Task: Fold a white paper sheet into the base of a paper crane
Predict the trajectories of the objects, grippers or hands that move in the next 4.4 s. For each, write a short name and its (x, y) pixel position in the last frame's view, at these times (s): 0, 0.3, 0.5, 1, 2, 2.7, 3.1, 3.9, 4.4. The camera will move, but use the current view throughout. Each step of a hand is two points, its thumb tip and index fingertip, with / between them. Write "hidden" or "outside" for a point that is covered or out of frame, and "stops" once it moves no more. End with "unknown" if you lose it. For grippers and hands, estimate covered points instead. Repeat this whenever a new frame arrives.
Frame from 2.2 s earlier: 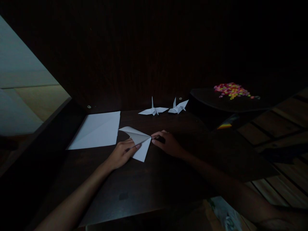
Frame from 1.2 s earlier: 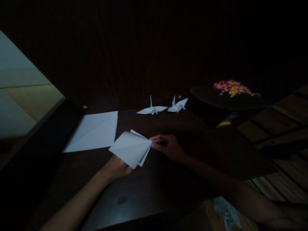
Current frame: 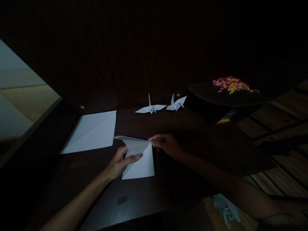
folded white origami paper: (139, 157) (139, 153) (139, 152) (137, 150) (139, 148) stops
left hand: (139, 156)/(140, 152) (142, 154)/(142, 153) (142, 151)/(140, 153) (139, 146)/(136, 150) (139, 146)/(139, 149) (141, 149)/(142, 151) (141, 150)/(143, 150) (141, 151)/(142, 155) (138, 158)/(144, 161)

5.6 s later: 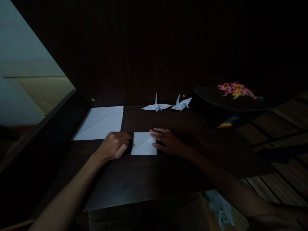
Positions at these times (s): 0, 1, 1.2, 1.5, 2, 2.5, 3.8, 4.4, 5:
folded white origami paper: (144, 143) (146, 143) (147, 144) (149, 145) (150, 146) (155, 153) (158, 157) stops
left hand: (129, 142)/(131, 144) (140, 142)/(143, 134) (140, 141)/(140, 138) (143, 147)/(144, 141) (144, 142)/(145, 133) (149, 145)/(147, 143) (147, 143)/(149, 143) (148, 146)/(150, 143) (147, 147)/(150, 144)
right hand: (153, 145)/(148, 136) (155, 148)/(151, 134) (157, 140)/(153, 132) (156, 142)/(150, 134) (153, 146)/(149, 132) (158, 141)/(153, 138) (159, 143)/(152, 142) (158, 143)/(151, 144) (157, 143)/(151, 144)

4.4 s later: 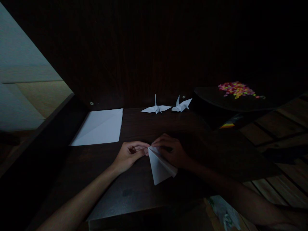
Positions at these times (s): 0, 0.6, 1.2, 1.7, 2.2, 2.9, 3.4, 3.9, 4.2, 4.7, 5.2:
folded white origami paper: (161, 165) (159, 164) (160, 162) (159, 162) (161, 161) (155, 148) (156, 160) (156, 172) (159, 183) (156, 185) (159, 179)
left hand: (149, 151)/(151, 147) (147, 151)/(150, 148) (148, 149)/(150, 145) (154, 150)/(153, 154) (152, 149)/(152, 154) (150, 147)/(146, 138) (151, 153)/(150, 150) (155, 161)/(153, 162) (159, 171)/(157, 174) (158, 164)/(155, 170) (156, 154)/(152, 166)
right hand: (159, 147)/(151, 148) (158, 147)/(151, 148) (159, 146)/(152, 148) (158, 146)/(151, 147) (158, 145)/(153, 142) (161, 136)/(161, 135) (157, 148)/(158, 149) (156, 160)/(163, 160) (153, 157)/(160, 161) (154, 154)/(160, 158) (154, 151)/(159, 155)

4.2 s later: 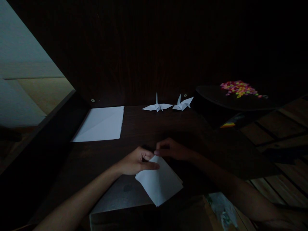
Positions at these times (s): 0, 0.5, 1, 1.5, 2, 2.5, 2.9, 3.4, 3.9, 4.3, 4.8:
folded white origami paper: (159, 180) (156, 181) (159, 175) (159, 171) (165, 159) (160, 152) (161, 154) (160, 154) stops
left hand: (159, 168)/(158, 170) (159, 161)/(156, 167) (157, 151)/(153, 163) (156, 152)/(154, 162) (158, 154)/(157, 161) (151, 145)/(152, 146) (149, 144)/(151, 135) (148, 143)/(147, 126) (149, 146)/(147, 127) (150, 154)/(147, 130) (152, 164)/(149, 136)
right hand: (154, 154)/(160, 158) (155, 151)/(160, 156) (155, 148)/(160, 152) (155, 147)/(159, 151) (159, 140)/(157, 139) (158, 143)/(151, 142) (158, 146)/(151, 148) (155, 147)/(152, 149) (151, 157)/(151, 150) (151, 160)/(152, 151) (155, 154)/(154, 152)

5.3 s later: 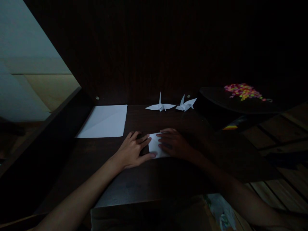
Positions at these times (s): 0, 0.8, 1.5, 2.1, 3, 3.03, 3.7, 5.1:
folded white origami paper: (158, 146) (156, 139) (153, 141) (152, 142) (150, 139) (150, 139) (162, 150) (164, 167)
left hand: (154, 159)/(153, 138) (153, 150)/(159, 141) (155, 152)/(155, 142) (144, 148)/(156, 143) (154, 152)/(157, 142) (153, 151)/(157, 142) (150, 140)/(154, 139) (159, 152)/(158, 157)
right hand: (160, 146)/(157, 144) (161, 147)/(157, 137) (162, 141)/(158, 132) (165, 137)/(158, 134) (163, 144)/(157, 137) (163, 145)/(156, 136) (165, 136)/(166, 136) (157, 148)/(161, 150)

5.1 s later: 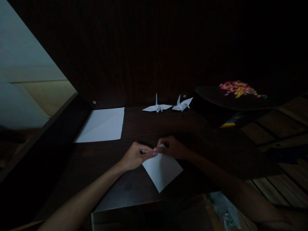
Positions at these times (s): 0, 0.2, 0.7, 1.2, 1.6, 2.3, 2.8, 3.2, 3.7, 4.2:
folded white origami paper: (162, 168) (160, 167) (159, 158) (159, 148) stops
left hand: (157, 153)/(156, 158) (156, 152)/(155, 158) (154, 148)/(153, 152) (154, 145)/(151, 152) (149, 144)/(148, 145) (149, 149)/(148, 142) (152, 163)/(150, 140) (151, 154)/(150, 144) (148, 173)/(151, 144) (152, 181)/(153, 161)
right hand: (155, 149)/(158, 151) (155, 146)/(161, 150) (158, 142)/(165, 148) (160, 135)/(160, 134) (156, 143)/(155, 143) (155, 145)/(153, 144) (155, 151)/(153, 144) (156, 146)/(152, 144) (157, 147)/(154, 144) (158, 144)/(158, 140)

